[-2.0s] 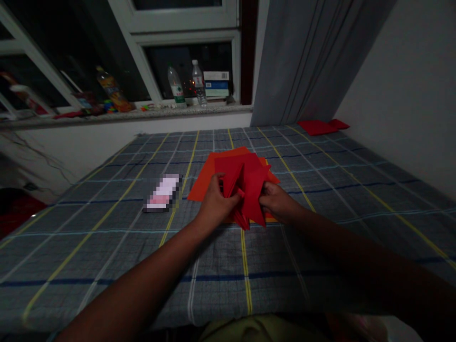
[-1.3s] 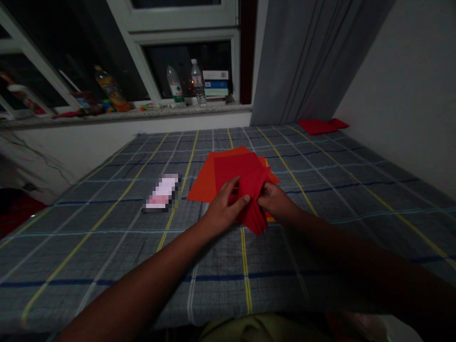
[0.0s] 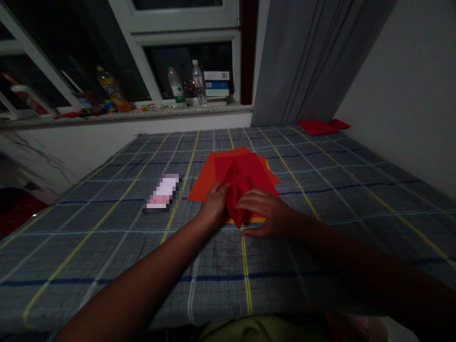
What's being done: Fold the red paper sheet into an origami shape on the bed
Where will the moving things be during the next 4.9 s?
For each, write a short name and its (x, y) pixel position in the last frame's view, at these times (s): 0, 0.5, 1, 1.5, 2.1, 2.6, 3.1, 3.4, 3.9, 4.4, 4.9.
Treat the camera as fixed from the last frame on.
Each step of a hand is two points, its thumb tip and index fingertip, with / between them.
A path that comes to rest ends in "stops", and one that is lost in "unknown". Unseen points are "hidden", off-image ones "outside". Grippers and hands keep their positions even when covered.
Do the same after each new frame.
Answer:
folded red origami piece: (237, 192) (239, 198) (243, 205) (250, 211) (247, 214) (252, 217) (234, 197) (233, 197) (236, 193) (270, 161) (288, 160)
red paper sheet: (249, 170) (249, 170) (249, 170) (249, 170) (249, 170) (249, 170) (249, 170) (249, 170) (249, 170) (249, 170) (242, 181)
left hand: (232, 185)/(234, 183) (235, 194)/(236, 179) (240, 190)/(240, 187) (245, 201)/(246, 188) (241, 204)/(246, 189) (247, 198)/(248, 188) (225, 188)/(228, 181) (226, 188)/(227, 179) (228, 184)/(231, 179) (246, 206)/(245, 190) (244, 211)/(245, 206)
right hand: (243, 234)/(233, 210) (246, 218)/(238, 209) (252, 192)/(251, 181) (253, 195)/(257, 202) (252, 195)/(255, 203) (251, 198)/(257, 205) (247, 215)/(241, 197) (244, 226)/(237, 209) (245, 213)/(244, 213) (269, 178)/(270, 180) (283, 175)/(284, 172)

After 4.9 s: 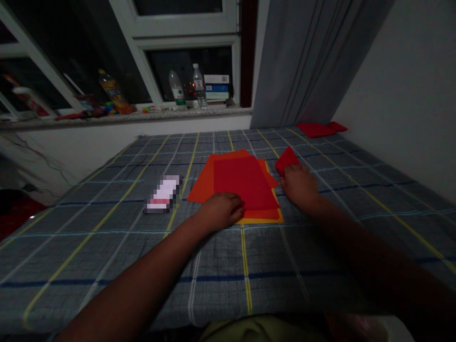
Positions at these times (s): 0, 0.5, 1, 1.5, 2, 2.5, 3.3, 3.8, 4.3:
red paper sheet: (242, 182) (238, 179) (241, 182) (244, 185) (243, 184) (243, 184) (239, 186) (239, 182) (234, 187)
left hand: (244, 212)/(245, 207) (233, 204)/(234, 203) (240, 207)/(245, 208) (242, 217)/(248, 212) (239, 215)/(242, 200) (239, 215)/(241, 197) (227, 205)/(227, 191) (226, 205)/(224, 187) (226, 207)/(230, 194)
right hand: (283, 177)/(283, 174) (259, 203)/(248, 190) (273, 186)/(266, 190) (258, 192)/(254, 190) (257, 205)/(247, 203) (250, 209)/(243, 199) (240, 210)/(234, 198) (232, 205)/(227, 194) (251, 205)/(235, 199)

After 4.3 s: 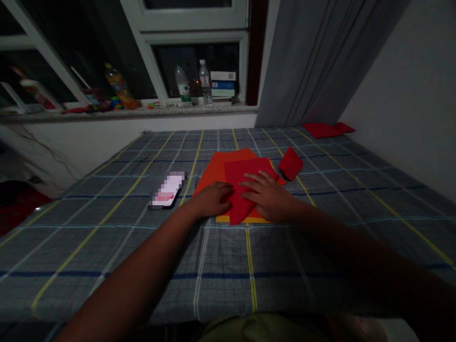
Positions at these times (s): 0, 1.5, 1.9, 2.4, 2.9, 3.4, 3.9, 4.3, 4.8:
folded red origami piece: (291, 164) (291, 164) (291, 164) (299, 161) (310, 166) stops
red paper sheet: (244, 185) (232, 178) (233, 179) (234, 180) (234, 181) (234, 184) (232, 182) (233, 179) (235, 184)
left hand: (230, 205)/(235, 192) (245, 207)/(245, 191) (244, 206)/(242, 193) (243, 205)/(242, 193) (242, 202)/(243, 200) (245, 210)/(247, 198) (240, 198)/(239, 199) (229, 183)/(228, 187) (247, 201)/(250, 201)
right hand: (256, 204)/(240, 197) (257, 188)/(253, 178) (262, 190)/(262, 177) (271, 180)/(277, 174) (275, 177)/(273, 176) (277, 178)/(269, 177) (278, 182)/(274, 181) (276, 185)/(276, 187) (275, 178)/(266, 177)

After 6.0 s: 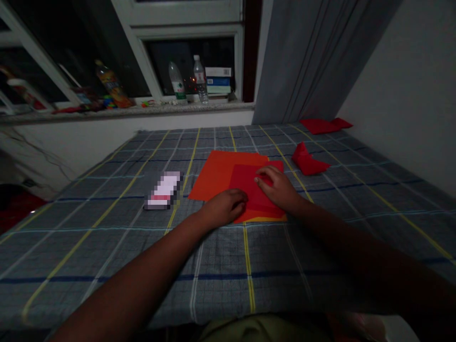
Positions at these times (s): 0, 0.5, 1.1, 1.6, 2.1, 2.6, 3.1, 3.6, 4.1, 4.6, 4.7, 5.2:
left hand: (244, 205)/(250, 202) (249, 211)/(256, 198) (244, 201)/(245, 199) (222, 193)/(230, 191) (222, 195)/(229, 194) (222, 196)/(229, 194) (222, 196)/(229, 194) (223, 196)/(229, 194) (228, 196)/(229, 193) (230, 197)/(236, 193) stops
right hand: (257, 179)/(257, 176) (257, 176)/(252, 179) (251, 200)/(244, 185) (248, 202)/(241, 188) (244, 202)/(237, 187) stops

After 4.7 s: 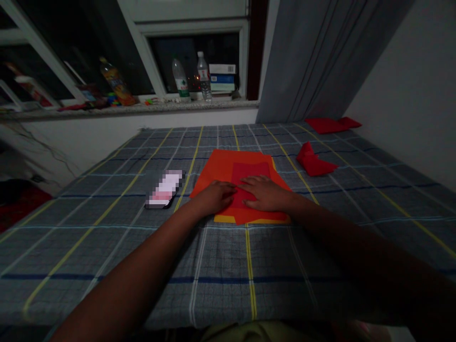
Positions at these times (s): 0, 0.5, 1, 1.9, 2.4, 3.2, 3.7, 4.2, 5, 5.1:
left hand: (232, 198)/(238, 194) (234, 199)/(236, 192) (234, 198)/(237, 187) (235, 199)/(235, 190) (238, 201)/(237, 191) (242, 203)/(237, 189) (242, 203)/(237, 188) (231, 196)/(234, 190) (226, 203)/(234, 189) (227, 203)/(234, 189)
right hand: (244, 203)/(239, 186) (244, 203)/(239, 186) (244, 202)/(238, 186) (238, 188)/(235, 175) (236, 181)/(233, 170) (256, 199)/(250, 189) (270, 186)/(262, 184) (271, 186)/(262, 184) (275, 203)/(263, 184) (275, 205)/(263, 183)

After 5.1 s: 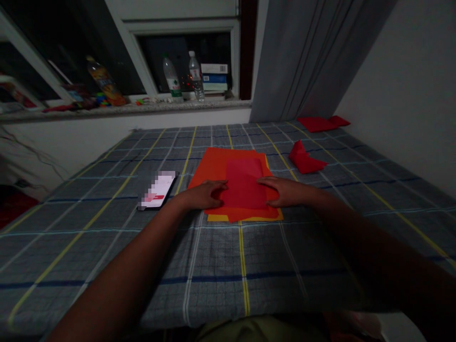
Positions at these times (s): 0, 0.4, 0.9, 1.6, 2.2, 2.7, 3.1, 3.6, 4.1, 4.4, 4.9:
red paper sheet: (245, 183) (245, 184) (244, 187) (235, 187) (234, 188) (235, 187) (235, 187) (237, 188) (238, 188) (240, 190) (237, 186)
left hand: (220, 203)/(228, 189) (220, 203)/(227, 189) (238, 199)/(239, 186) (243, 216)/(247, 207) (243, 217)/(247, 208) (243, 216)/(248, 208) (243, 216)/(248, 208) (243, 217)/(247, 208) (243, 222)/(249, 205) (236, 219)/(243, 205) (238, 209)/(242, 207)
right hand: (268, 204)/(256, 182) (268, 209)/(255, 182) (263, 201)/(251, 188) (264, 198)/(254, 196) (272, 181)/(269, 176) (269, 185)/(266, 179) (262, 190)/(259, 183) (265, 181)/(266, 176) (266, 192)/(257, 183) (262, 202)/(252, 192) (263, 192)/(254, 184)

